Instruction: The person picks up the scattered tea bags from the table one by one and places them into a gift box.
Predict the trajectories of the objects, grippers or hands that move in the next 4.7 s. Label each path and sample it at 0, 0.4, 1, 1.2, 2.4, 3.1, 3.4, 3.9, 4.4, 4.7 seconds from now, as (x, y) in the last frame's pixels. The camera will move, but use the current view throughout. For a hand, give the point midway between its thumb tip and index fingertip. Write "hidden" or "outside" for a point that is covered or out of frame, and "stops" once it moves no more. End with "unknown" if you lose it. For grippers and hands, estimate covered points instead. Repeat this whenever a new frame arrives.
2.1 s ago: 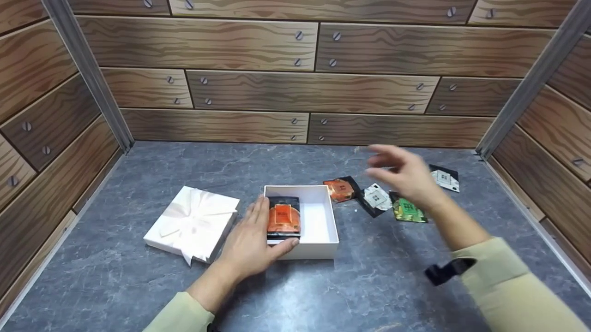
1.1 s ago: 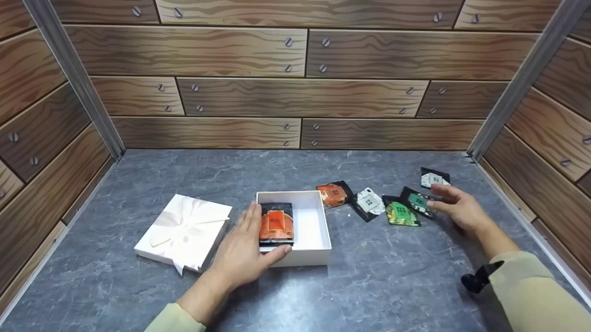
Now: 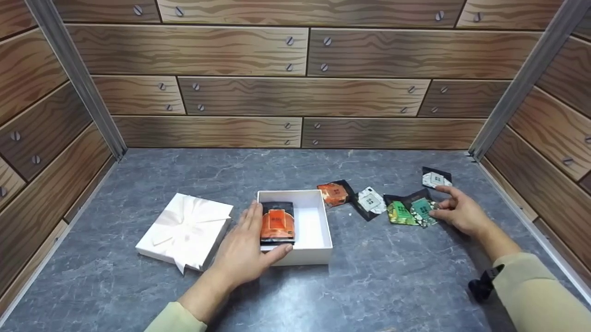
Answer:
teal and black tea bag: (421, 208) (425, 211) (415, 204) (403, 202) (290, 206) (274, 216) (275, 217) (280, 219) stops
right hand: (436, 202) (442, 205) (430, 200) (416, 199) (306, 207) (288, 215) (292, 215) (314, 194) (380, 172) (410, 177)

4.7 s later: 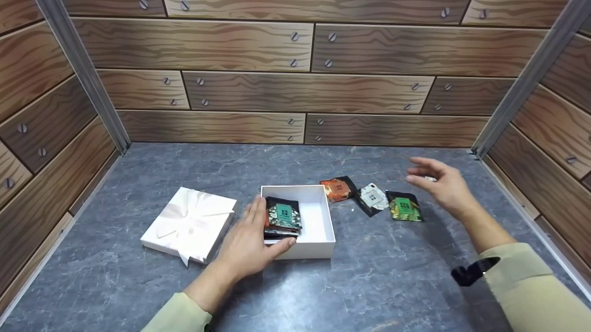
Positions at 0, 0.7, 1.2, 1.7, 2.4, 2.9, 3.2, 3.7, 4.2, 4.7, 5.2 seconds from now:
green and black tea bag: (404, 207) (404, 207) (402, 204) (409, 201) (408, 203) (413, 192) (374, 180) (304, 191) (284, 202) (278, 211) (279, 212)
right hand: (413, 174) (418, 200) (416, 203) (417, 202) (418, 203) (424, 193) (390, 185) (319, 193) (298, 202) (291, 211) (298, 205)

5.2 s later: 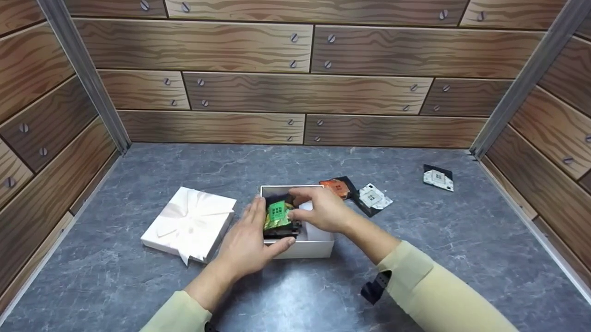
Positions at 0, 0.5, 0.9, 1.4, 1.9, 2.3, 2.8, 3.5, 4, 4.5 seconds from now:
white and black tea bag: (439, 178) (439, 178) (439, 178) (439, 178) (436, 176) (433, 177) (427, 196) (428, 197) (429, 198) (429, 203)
right hand: (297, 205) (337, 176) (397, 166) (445, 177) (448, 181) (442, 182) (438, 192) (440, 195) (436, 199) (436, 203)

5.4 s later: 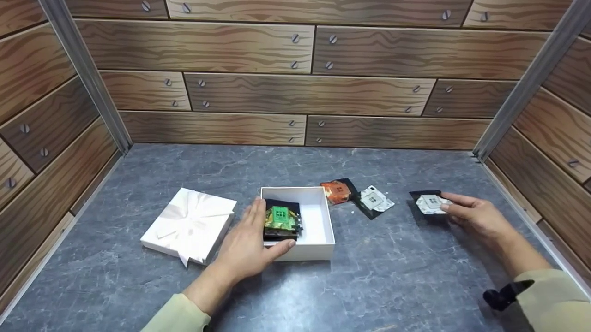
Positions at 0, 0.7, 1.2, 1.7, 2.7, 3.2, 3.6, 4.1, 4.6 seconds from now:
white and black tea bag: (429, 203) (376, 191) (333, 187) (300, 195) (278, 210) (280, 210) (283, 214) stops
right hand: (444, 204) (393, 192) (350, 191) (315, 197) (291, 211) (294, 212) (309, 203) (364, 166) (398, 178)

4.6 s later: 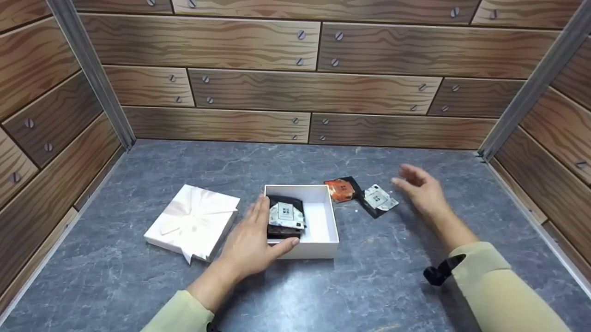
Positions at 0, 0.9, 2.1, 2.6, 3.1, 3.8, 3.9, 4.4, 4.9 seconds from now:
white and black tea bag: (377, 200) (378, 200) (379, 198) (382, 196) (386, 193) (389, 197) (390, 195) (391, 190) (382, 183)
right hand: (402, 177) (387, 199) (387, 199) (390, 195) (399, 192) (403, 194) (402, 195) (404, 195) (397, 187)

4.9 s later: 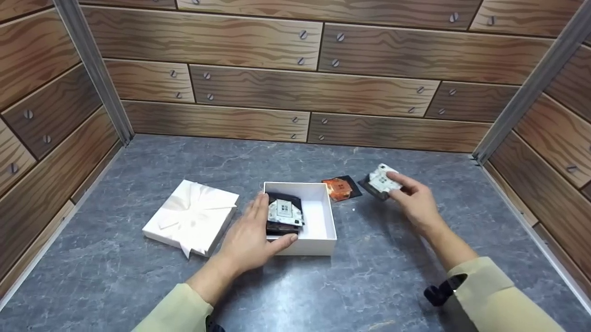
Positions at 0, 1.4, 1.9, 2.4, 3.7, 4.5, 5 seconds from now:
white and black tea bag: (380, 182) (284, 205) (282, 203) (285, 207) stops
right hand: (394, 187) (298, 197) (298, 195) (307, 192) (361, 183) (352, 186) (355, 187)

